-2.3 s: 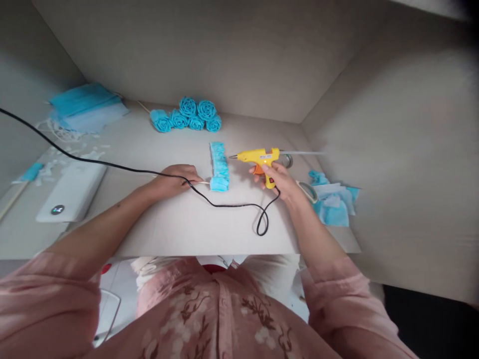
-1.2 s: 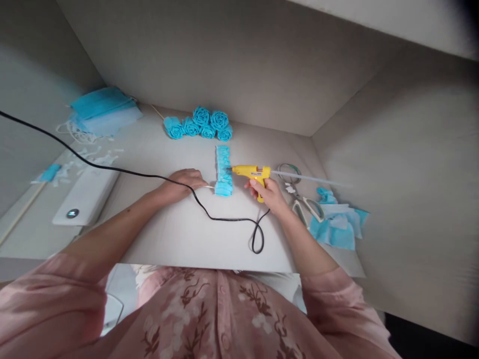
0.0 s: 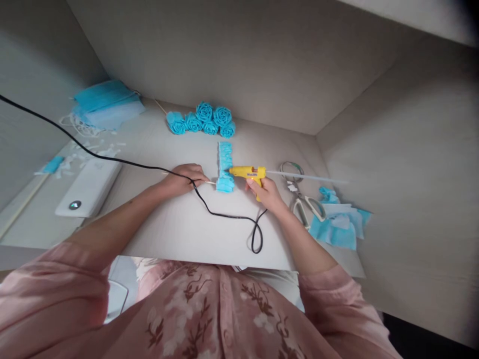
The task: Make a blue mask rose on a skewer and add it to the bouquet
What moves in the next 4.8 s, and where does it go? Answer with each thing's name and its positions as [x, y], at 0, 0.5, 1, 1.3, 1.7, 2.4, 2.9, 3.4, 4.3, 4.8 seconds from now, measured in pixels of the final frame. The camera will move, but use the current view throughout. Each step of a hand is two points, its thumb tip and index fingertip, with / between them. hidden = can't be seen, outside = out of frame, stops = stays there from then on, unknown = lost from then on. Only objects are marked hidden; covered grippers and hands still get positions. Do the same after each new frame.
yellow hot glue gun: [252, 175] [252, 174] [255, 173] [257, 173] [258, 174] [267, 168] [264, 168] [264, 168] [261, 170] [259, 174]
right hand: [246, 178]/[246, 189] [245, 178]/[247, 190] [248, 178]/[252, 190] [251, 179]/[255, 190] [253, 179]/[257, 190] [262, 170]/[258, 182] [262, 168]/[256, 176] [262, 168]/[255, 177] [258, 171]/[253, 184] [258, 176]/[252, 189]

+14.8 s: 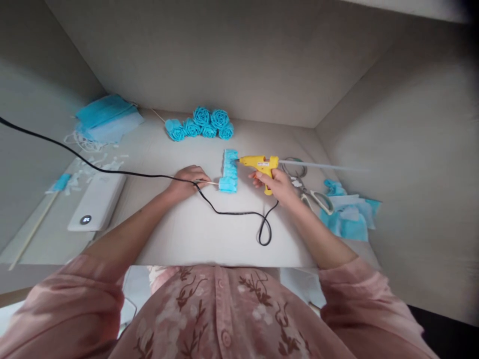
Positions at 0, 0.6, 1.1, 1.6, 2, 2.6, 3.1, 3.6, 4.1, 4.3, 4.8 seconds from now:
yellow hot glue gun: [262, 165] [260, 172] [258, 175] [261, 175] [257, 177] [255, 178] [260, 177] [268, 170] [255, 176] stops
right hand: [253, 172]/[253, 173] [255, 176]/[252, 187] [254, 180]/[253, 192] [256, 179]/[254, 192] [253, 182]/[253, 195] [251, 184]/[254, 196] [257, 185]/[263, 195] [262, 175]/[259, 185] [251, 180]/[251, 192] [250, 181]/[251, 192] [253, 180]/[257, 194]

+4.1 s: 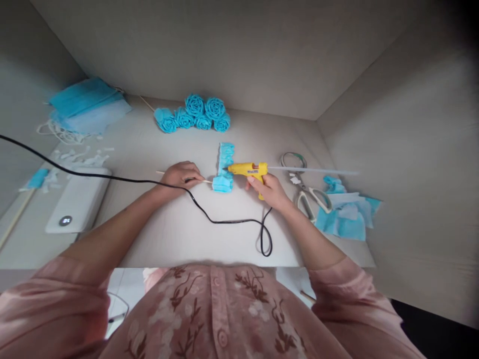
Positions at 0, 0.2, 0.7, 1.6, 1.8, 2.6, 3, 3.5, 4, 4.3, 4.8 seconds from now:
yellow hot glue gun: [252, 172] [252, 171] [256, 171] [258, 174] [266, 166] [264, 163] [261, 159] [255, 161] stops
blue mask strip rolled on a skewer: [223, 177] [223, 176] [223, 176] [224, 176] [224, 176] [222, 181] [224, 182] [222, 185] stops
right hand: [247, 176]/[247, 189] [247, 177]/[247, 189] [249, 177]/[253, 191] [253, 181]/[261, 191] [260, 172]/[260, 184] [262, 161]/[256, 169] [265, 158]/[253, 162] [261, 160]/[247, 166] stops

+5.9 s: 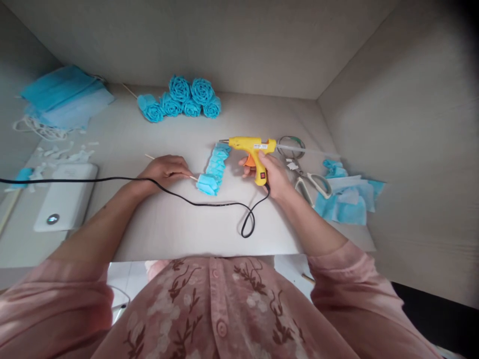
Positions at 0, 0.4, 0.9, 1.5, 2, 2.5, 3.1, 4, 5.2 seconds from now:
yellow hot glue gun: [254, 150] [253, 153] [246, 163] [243, 165] [243, 165] [247, 164] [246, 167] [244, 160] [247, 162]
right hand: [257, 148]/[247, 156] [254, 155]/[245, 170] [244, 166]/[243, 180] [240, 170]/[243, 184] [239, 169]/[246, 185] [242, 171]/[251, 185] [243, 174]/[253, 186] [240, 164]/[243, 180] [242, 166]/[252, 182]

